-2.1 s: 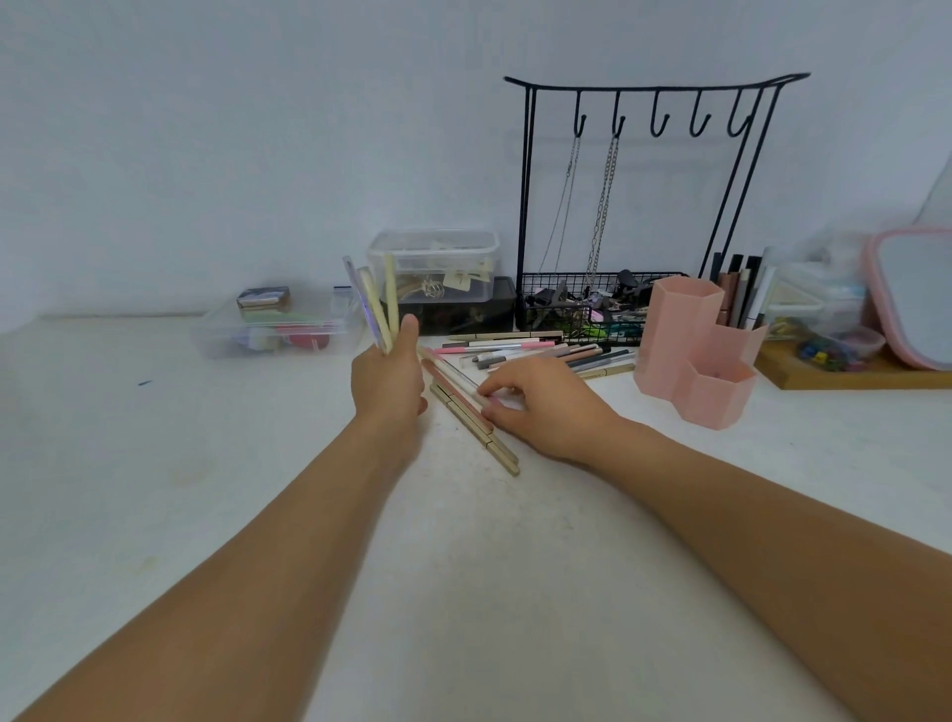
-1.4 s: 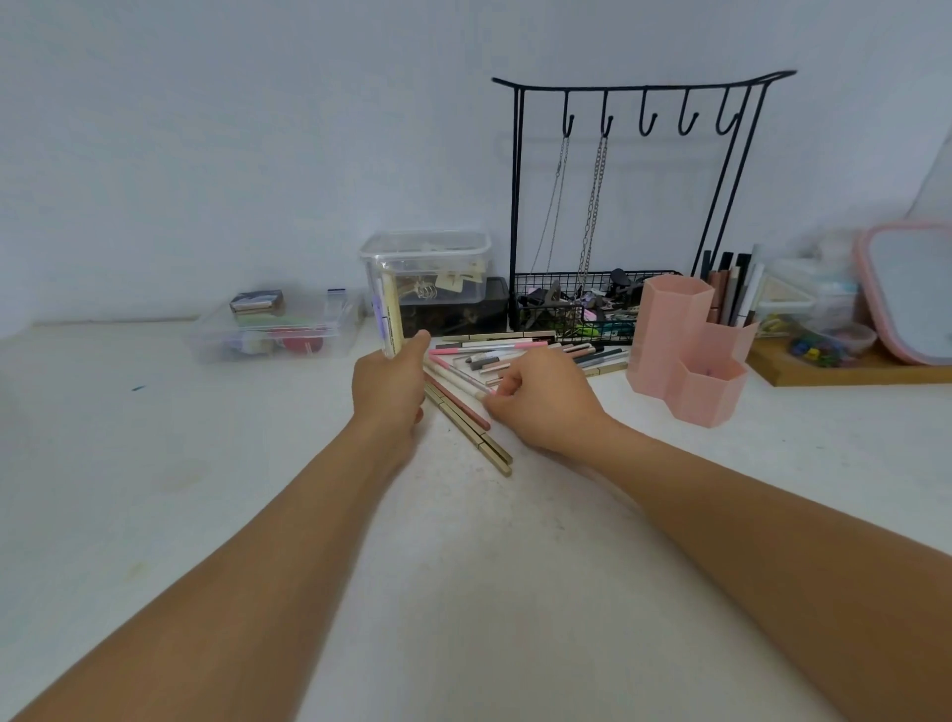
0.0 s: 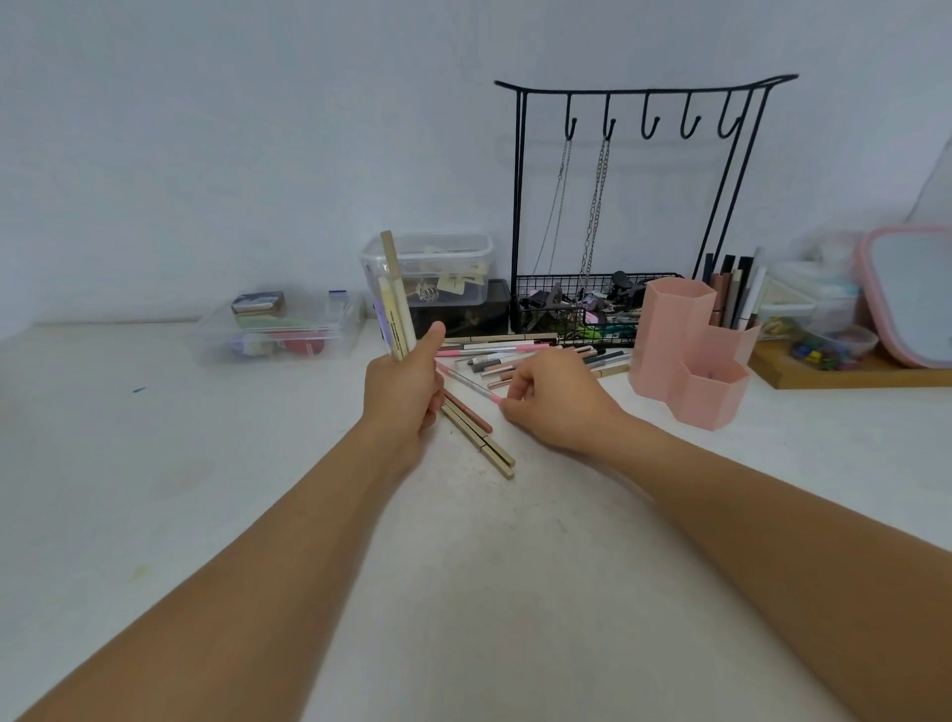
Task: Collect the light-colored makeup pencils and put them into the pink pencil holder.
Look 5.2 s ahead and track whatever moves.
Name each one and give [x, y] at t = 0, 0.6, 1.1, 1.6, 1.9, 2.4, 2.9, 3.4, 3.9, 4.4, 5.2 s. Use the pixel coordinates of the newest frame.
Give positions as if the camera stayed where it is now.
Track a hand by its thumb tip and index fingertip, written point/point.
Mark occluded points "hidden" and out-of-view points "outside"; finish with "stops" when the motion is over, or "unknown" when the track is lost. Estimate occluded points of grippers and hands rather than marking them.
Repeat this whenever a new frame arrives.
bunch of light-colored makeup pencils: [400, 327] [423, 328] [405, 328] [414, 328] [416, 329] [416, 326] [470, 334] [433, 327] [424, 330] [434, 332] [460, 339]
cream pencil with tan cap: [400, 305] [425, 300] [420, 303] [415, 306] [419, 307] [417, 300] [482, 300] hidden hidden hidden hidden
silver pencil with pink ends: [470, 384] [444, 310] [408, 307] [423, 308] [425, 310] [426, 303] [488, 307] [437, 300] [427, 311] hidden hidden
slim silver-gray pencil: hidden hidden hidden hidden [514, 363] [506, 355] [500, 307] [451, 300] [436, 314] [449, 317] [474, 321]
slim rose-gold pencil: hidden hidden [517, 378] [517, 378] [517, 378] [517, 378] [517, 378] [517, 378] [531, 375] [534, 293] [481, 366]
left hand: [443, 327]/[429, 366] [496, 328]/[477, 365] [443, 322]/[439, 360] [461, 322]/[442, 366] [463, 322]/[445, 368] [463, 320]/[455, 362] [537, 358]/[509, 377] [487, 325]/[472, 362] [474, 337]/[460, 369] [484, 329]/[488, 364] [505, 339]/[502, 378]
right hand: [500, 401]/[512, 414] [465, 381]/[458, 384] [537, 357]/[527, 347] [546, 378]/[541, 380] [543, 386]/[540, 385] [531, 353]/[526, 353] [512, 273]/[507, 267] [537, 324]/[525, 305] [555, 369]/[544, 358] [536, 299]/[528, 294] [487, 355]/[475, 353]

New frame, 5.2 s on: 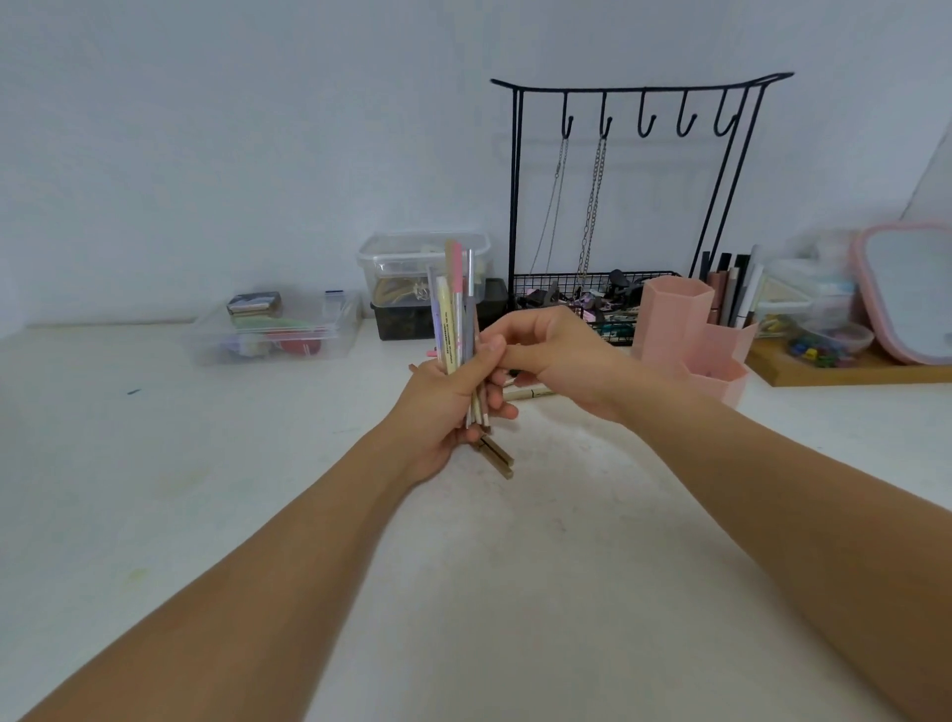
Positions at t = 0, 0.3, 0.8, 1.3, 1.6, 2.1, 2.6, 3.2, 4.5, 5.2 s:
bunch of light-colored makeup pencils: [458, 338] [425, 325] [437, 334] [440, 334] [438, 334] [463, 334] [455, 330] [415, 331] [396, 326] [397, 322]
slim silver-gray pencil: [472, 320] [441, 309] [451, 320] [455, 319] [454, 317] hidden hidden hidden hidden hidden
dark green pencil: [540, 377] [540, 377] [540, 377] [544, 388] [544, 351] [491, 321] [488, 311] [435, 314] [404, 308] [407, 296]
beige pencil with dark band: [533, 393] [533, 393] [533, 393] [533, 393] [533, 393] [533, 393] [533, 393] [540, 397] [393, 303] [395, 293]
beige pencil with black lettering: [494, 460] [494, 460] [494, 460] [494, 460] [494, 460] [494, 460] [494, 460] [494, 460] [470, 427] [498, 343]
left hand: [503, 338]/[500, 377] [473, 325]/[447, 364] [487, 333]/[473, 369] [490, 334]/[470, 375] [492, 330]/[468, 371] [519, 359]/[490, 377] [501, 342]/[475, 367] [468, 329]/[446, 359] [431, 314]/[434, 362] [439, 309]/[438, 361]
right hand: [485, 354]/[473, 352] [566, 350]/[553, 345] [556, 375]/[550, 376] [552, 382]/[542, 379] [544, 349]/[539, 353] [494, 290]/[487, 295] [489, 296]/[489, 301] [555, 396]/[556, 397] [457, 432]/[470, 411] [504, 344]/[504, 367]

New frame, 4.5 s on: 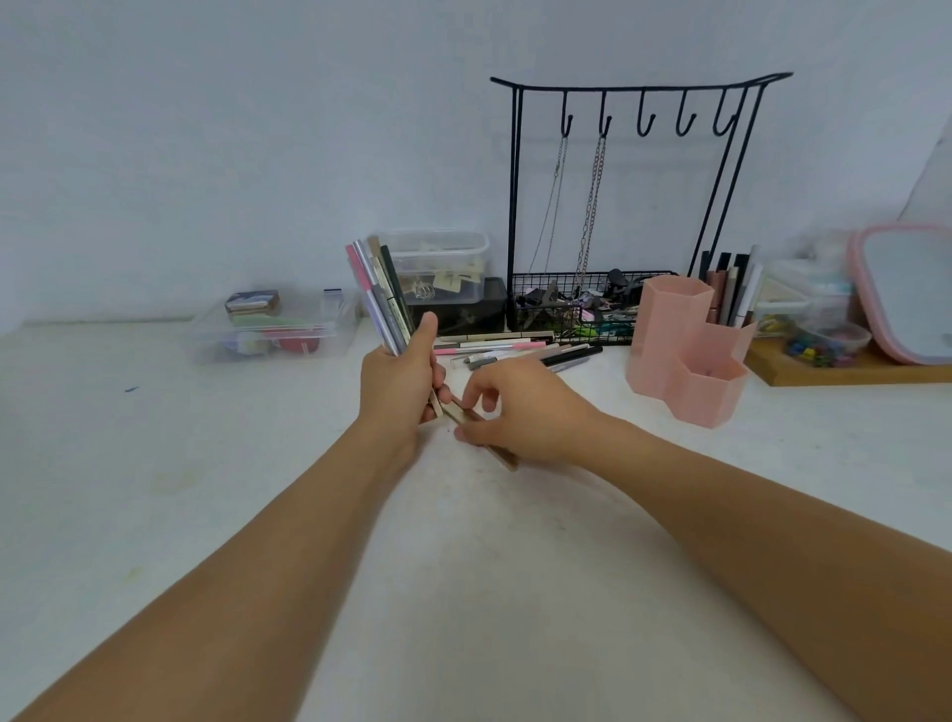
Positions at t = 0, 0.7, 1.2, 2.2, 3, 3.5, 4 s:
bunch of light-colored makeup pencils: [394, 325] [395, 320] [449, 326] [412, 321] [455, 332] [425, 324] [425, 328]
dark green pencil: [403, 305] [406, 297] [461, 304] [419, 298] [464, 305] [437, 302] [439, 307]
beige pencil with black lettering: [469, 426] [497, 341] [471, 336] [413, 306] hidden hidden hidden
slim gray pencil with pale pink ends: [570, 363] [570, 363] [552, 373] [520, 390] [479, 320] hidden hidden
black pencil: [568, 354] [568, 354] [568, 354] [568, 354] [568, 354] [568, 354] [541, 378]
left hand: [430, 313]/[432, 361] [437, 308]/[437, 360] [514, 362]/[493, 366] [461, 313]/[457, 345] [531, 374]/[493, 370] [474, 327]/[469, 348] [474, 329]/[457, 352]
right hand: [455, 431]/[468, 410] [503, 343]/[503, 366] [476, 349]/[470, 358] [536, 380]/[526, 381] [476, 323]/[474, 329] [542, 373]/[523, 348] [545, 375]/[541, 379]

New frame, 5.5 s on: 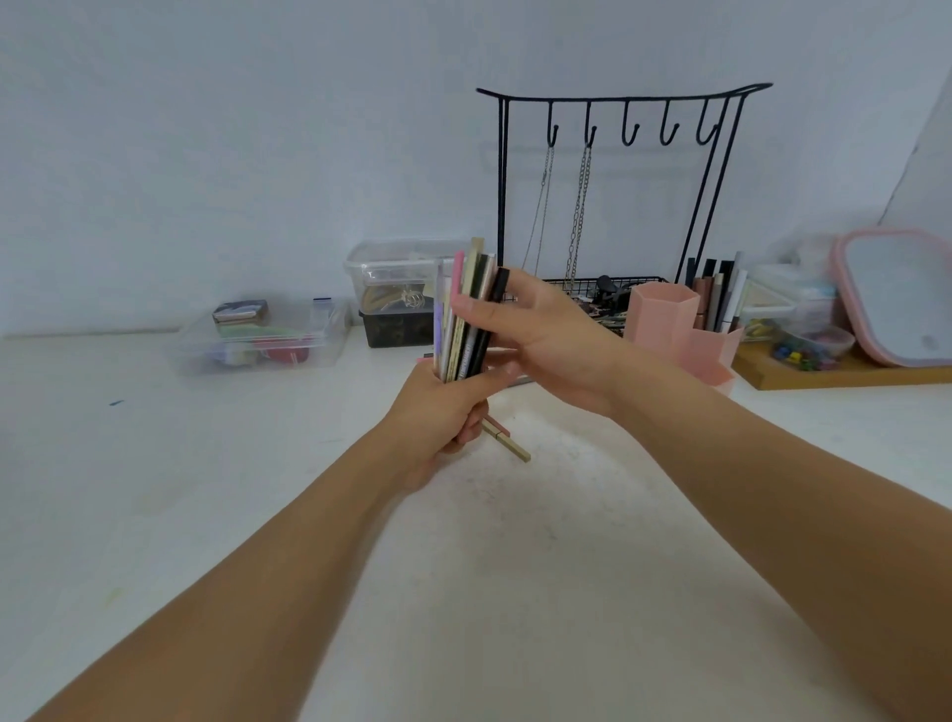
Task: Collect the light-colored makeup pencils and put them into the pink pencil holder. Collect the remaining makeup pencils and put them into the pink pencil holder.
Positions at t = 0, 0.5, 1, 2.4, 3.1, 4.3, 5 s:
bunch of light-colored makeup pencils: [461, 336] [419, 337] [427, 338] [660, 376] [707, 199] [657, 286] [657, 286]
black pencil: [486, 325] [434, 325] [442, 326] [682, 379] [713, 206] hidden hidden
silver-white pencil: hidden [517, 381] [512, 328] hidden hidden hidden hidden
left hand: [515, 365]/[486, 381] [470, 345]/[459, 373] [483, 344]/[470, 364] [553, 414]/[541, 396] [530, 409]/[527, 408] [493, 378]/[490, 387] [464, 387]/[471, 381]
right hand: [455, 304]/[450, 292] [532, 388]/[527, 381] [512, 326]/[515, 335] [621, 341]/[624, 358] [671, 167]/[682, 174] [617, 231]/[659, 186] [489, 376]/[496, 333]

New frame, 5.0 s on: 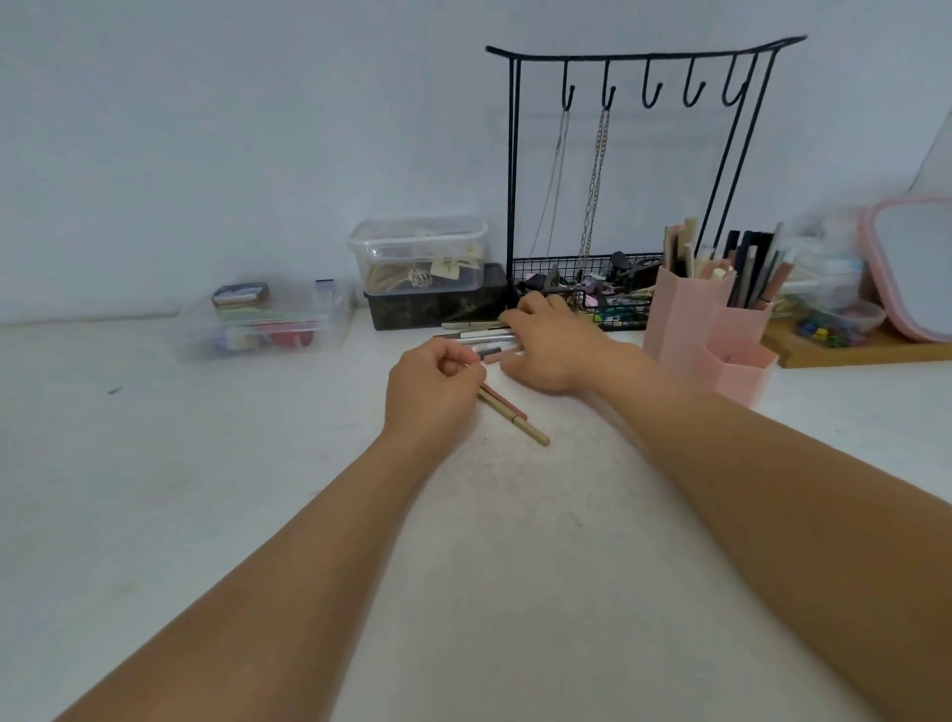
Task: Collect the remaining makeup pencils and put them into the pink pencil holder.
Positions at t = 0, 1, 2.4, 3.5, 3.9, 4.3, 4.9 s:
white pencil with gray cap: hidden [491, 358] [429, 318] hidden hidden [409, 323] hidden
black pencil with gold cap: hidden [554, 386] [582, 365] [396, 311] [401, 310] [398, 307] [385, 310]
silver pencil with bright pink ends: [522, 328] [522, 328] [522, 328] [522, 328] [489, 369] [472, 282] [408, 318]
left hand: [474, 370]/[481, 364] [481, 373]/[472, 367] [444, 328]/[463, 348] [420, 325]/[433, 343] [423, 326]/[437, 345] [447, 303]/[447, 328] [414, 308]/[434, 344]
right hand: [498, 358]/[504, 314] [522, 361]/[542, 370] [580, 353]/[593, 362] [504, 368]/[521, 365] [528, 374]/[539, 371] [504, 329]/[497, 330] [513, 340]/[519, 342]

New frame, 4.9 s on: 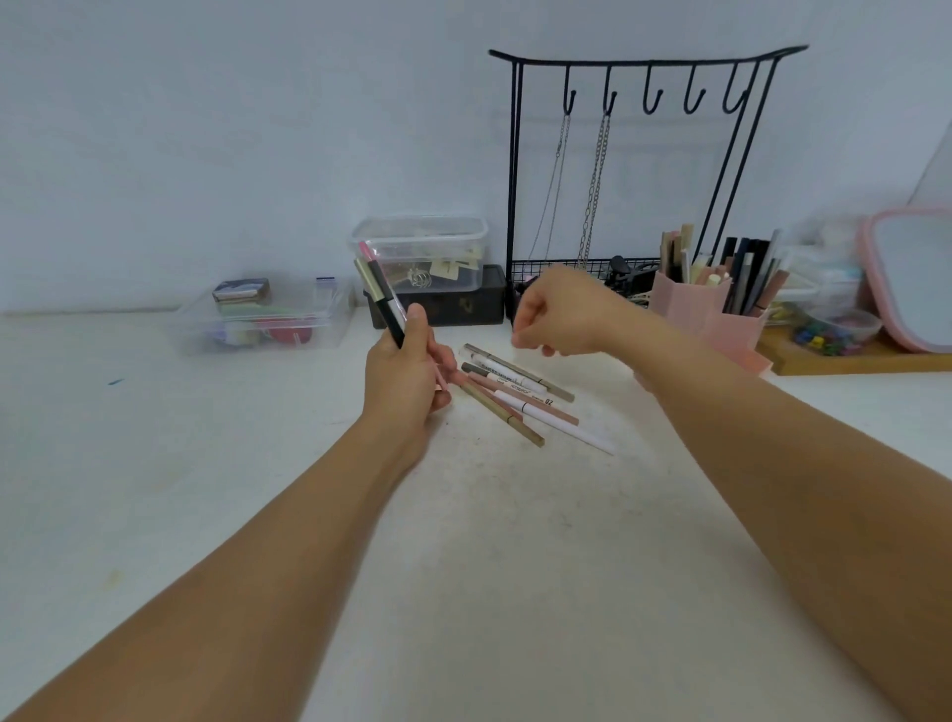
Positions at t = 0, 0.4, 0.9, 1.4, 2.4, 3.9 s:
black pencil with gold cap: [385, 307] [401, 304] [407, 305] [404, 302] [402, 309] [408, 310]
silver pencil with bright pink ends: [402, 313] [420, 295] [424, 294] [419, 291] [413, 289] [423, 282]
white pencil with clear cap: [509, 374] [507, 373] [501, 343] [438, 325] [419, 319] [423, 320]
long white pencil: [555, 423] [555, 423] [555, 423] [555, 423] [546, 426] [431, 305]
left hand: [414, 306]/[433, 342] [441, 309]/[438, 350] [442, 310]/[450, 349] [460, 310]/[450, 342] [456, 322]/[446, 349] [467, 322]/[436, 360]
right hand: [513, 340]/[519, 342] [522, 377]/[539, 376] [529, 361]/[544, 370] [449, 357]/[454, 369] [518, 422]/[542, 413] [521, 367]/[540, 372]

